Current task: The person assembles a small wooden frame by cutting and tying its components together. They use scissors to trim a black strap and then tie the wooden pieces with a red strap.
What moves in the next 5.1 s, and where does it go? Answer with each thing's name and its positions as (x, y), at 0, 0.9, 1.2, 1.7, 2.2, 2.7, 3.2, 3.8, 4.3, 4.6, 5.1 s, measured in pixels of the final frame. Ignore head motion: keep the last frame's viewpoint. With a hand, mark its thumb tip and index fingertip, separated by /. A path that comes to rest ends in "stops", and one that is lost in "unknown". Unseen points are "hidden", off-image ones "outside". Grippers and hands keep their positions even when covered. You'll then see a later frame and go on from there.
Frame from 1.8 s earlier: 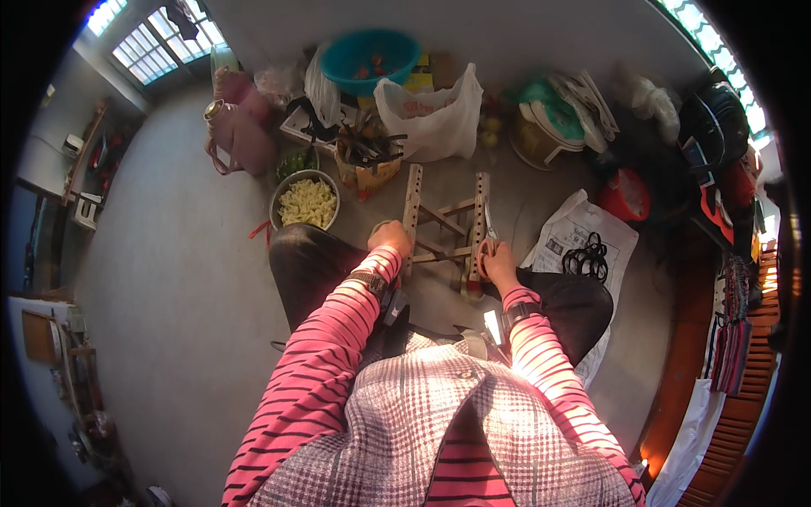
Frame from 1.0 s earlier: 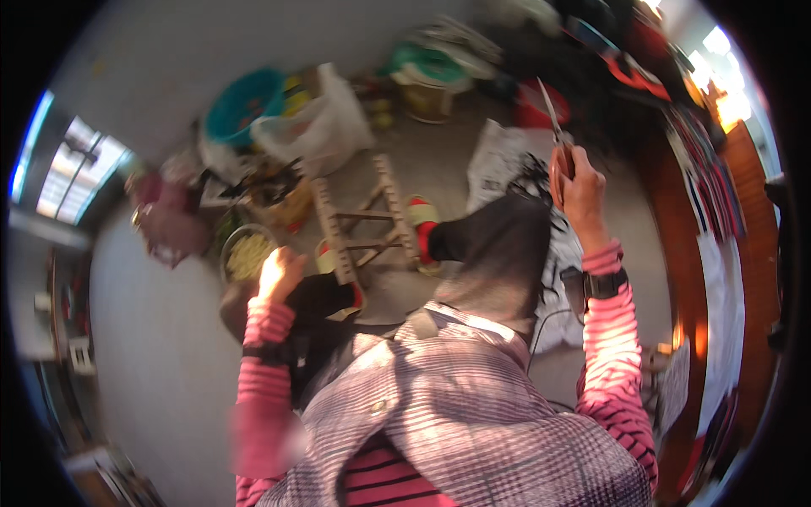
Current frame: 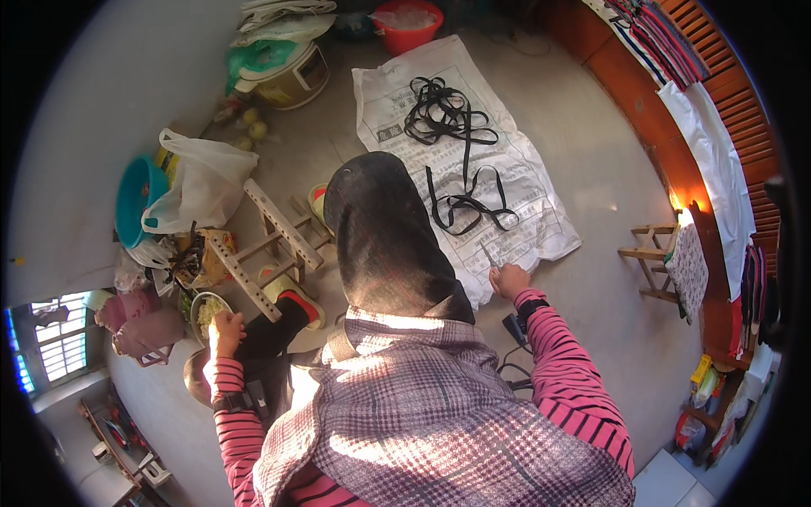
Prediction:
red-handled scissors: (494, 265) (464, 101) (236, 205) (173, 326) (164, 330) (182, 251) (217, 218) (247, 200) (258, 199) (227, 216) (144, 275)
bunch of dark strap scraps: (193, 257) (193, 257) (193, 257) (193, 257) (193, 257) (193, 257) (193, 257) (199, 248) (214, 246) (194, 254) (185, 266)
left hand: (239, 314)/(238, 322) (257, 303)/(254, 310) (271, 291)/(267, 283) (216, 301)/(234, 295) (196, 318)/(212, 301) (170, 295)/(155, 293) (183, 268)/(176, 277) (211, 257)/(193, 242) (224, 263)/(210, 244) (204, 268)/(196, 253) (205, 289)/(191, 260)
right hand: (491, 270)/(503, 277) (467, 125)/(471, 111) (285, 195)/(280, 175) (239, 290)/(216, 267) (226, 300)/(212, 279) (229, 235)/(225, 224) (231, 230)/(225, 221) (235, 227)/(225, 214) (237, 230)/(230, 215) (227, 238)/(220, 224) (198, 267)/(196, 251)

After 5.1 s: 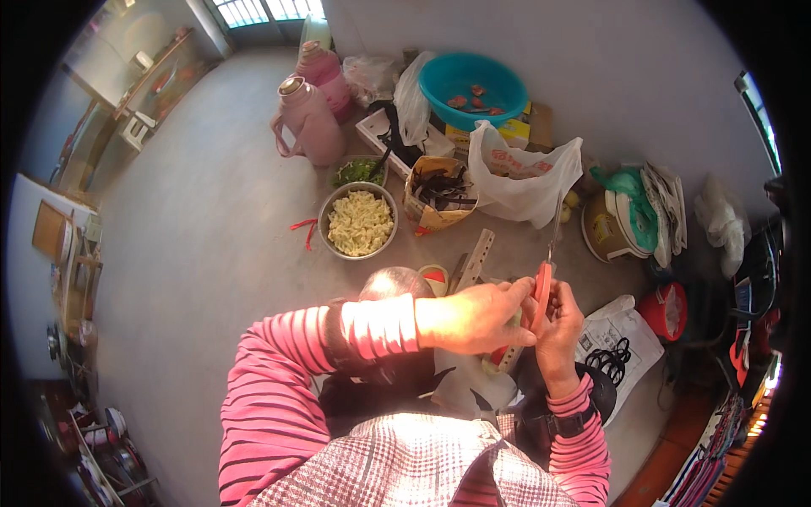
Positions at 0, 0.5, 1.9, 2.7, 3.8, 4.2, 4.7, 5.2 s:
red-handled scissors: (547, 266) (512, 264) (323, 294) (288, 367) hidden hidden hidden hidden
left hand: (526, 338)/(528, 283) (502, 312)/(506, 290) (328, 316)/(332, 316) (345, 241)/(352, 243) (424, 255)/(424, 251) (420, 253)/(423, 250) (426, 257)/(426, 254) (419, 252)/(421, 249)
right hand: (526, 299)/(536, 286) (519, 301)/(527, 265) (500, 292)/(493, 284) outside/(374, 468) outside outside outside outside

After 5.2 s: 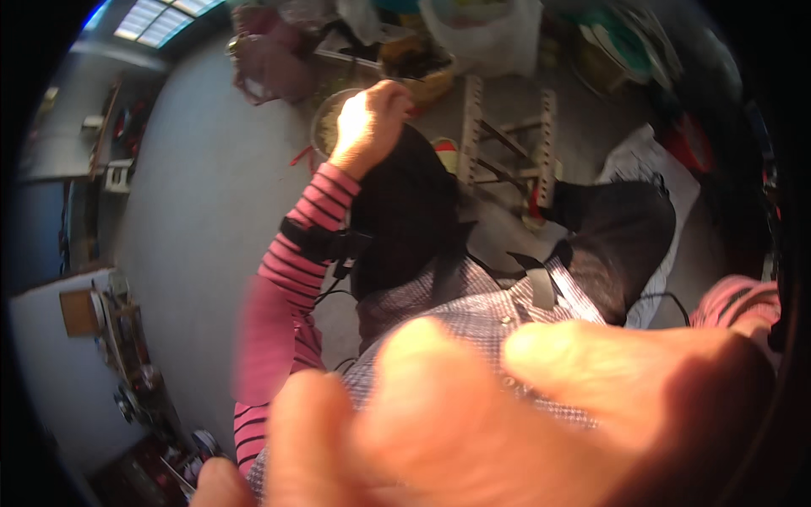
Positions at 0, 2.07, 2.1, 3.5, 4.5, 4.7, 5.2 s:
left hand: (402, 98)/(405, 99) (475, 131)/(468, 134) (474, 138)/(466, 139) (456, 181)/(456, 179) (464, 186)/(456, 178) (464, 186)/(456, 179) (458, 183)/(459, 181)
right hand: (418, 506)/(334, 427) (572, 176)/(571, 173) (571, 179)/(570, 176) (563, 212)/(551, 184) (562, 206)/(551, 187) (562, 205)/(551, 187) (562, 187)/(554, 170)

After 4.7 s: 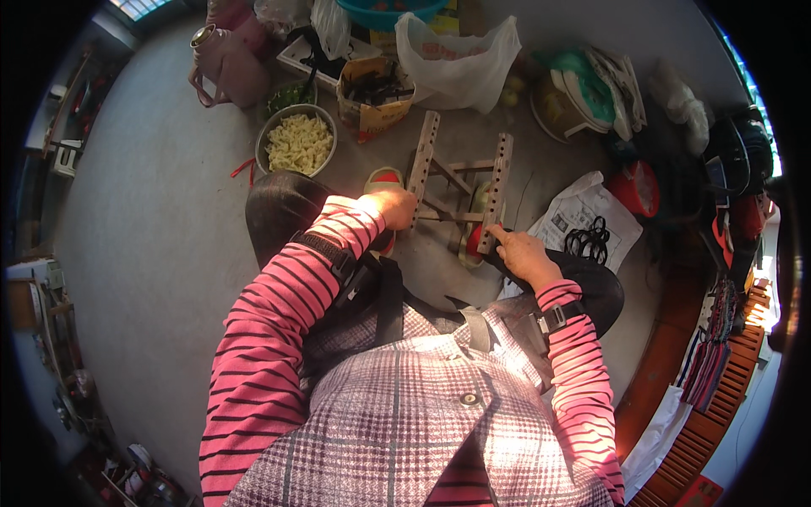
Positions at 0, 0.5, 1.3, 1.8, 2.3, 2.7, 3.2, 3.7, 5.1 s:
right hand: (502, 250)/(494, 231) (505, 231)/(498, 214) (513, 192)/(510, 161) (513, 208)/(504, 177) (514, 217)/(502, 190) (515, 214)/(501, 190) (514, 215)/(500, 189) (512, 219)/(498, 194) (489, 226)/(502, 220)

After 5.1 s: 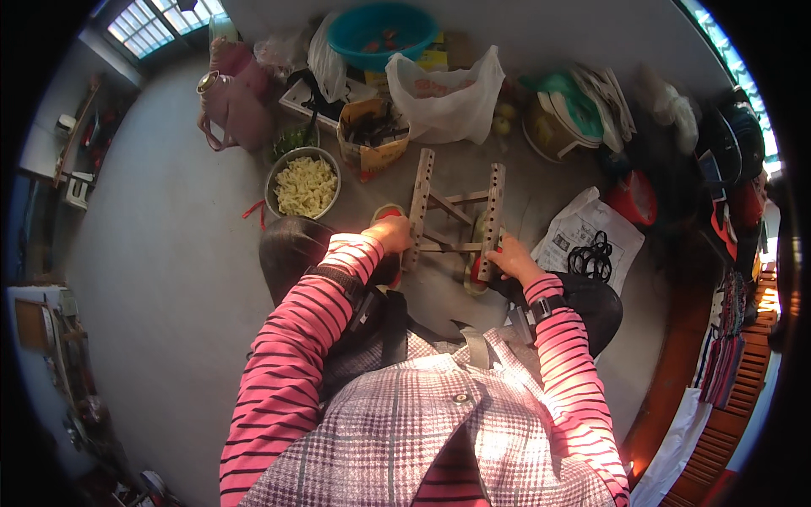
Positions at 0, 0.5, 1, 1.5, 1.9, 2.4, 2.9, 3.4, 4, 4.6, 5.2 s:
wooden folding stool frame: (455, 217) (454, 215) (454, 217) (461, 216) (461, 215) (471, 227) (472, 237) (462, 227) (452, 217) (464, 227) (464, 227)
red strap: (256, 209) (256, 209) (256, 209) (256, 209) (256, 209) (256, 209) (256, 216) (259, 207) (330, 179) (491, 216) (504, 219)
left hand: (411, 242)/(397, 240) (415, 237)/(404, 234) (412, 244)/(401, 242) (422, 220)/(413, 212) (260, 170)/(258, 176) (277, 241)/(272, 231) (271, 241)/(270, 235) (263, 243)/(262, 247) (302, 171)/(303, 166) (478, 208)/(483, 204) (425, 207)/(420, 204)
right hand: (489, 253)/(501, 246) (481, 251)/(491, 247) (479, 257)/(488, 254) (482, 255)/(496, 253) (488, 260)/(501, 259) (496, 270)/(510, 266) (494, 277)/(513, 271) (485, 270)/(507, 264) (478, 258)/(498, 253) (471, 235)/(471, 203) (499, 229)/(506, 234)

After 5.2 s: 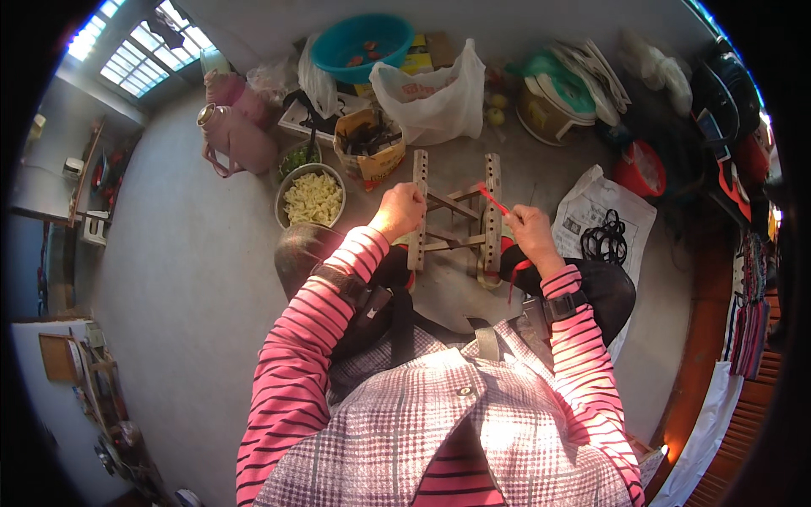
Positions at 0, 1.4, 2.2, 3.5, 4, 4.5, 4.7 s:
red strap: (501, 208) (493, 225) (490, 222) stops
left hand: (425, 207)/(419, 204) (424, 231)/(413, 227) (431, 231)/(418, 224) stops
right hand: (500, 219)/(509, 224) (488, 247)/(502, 245) stops

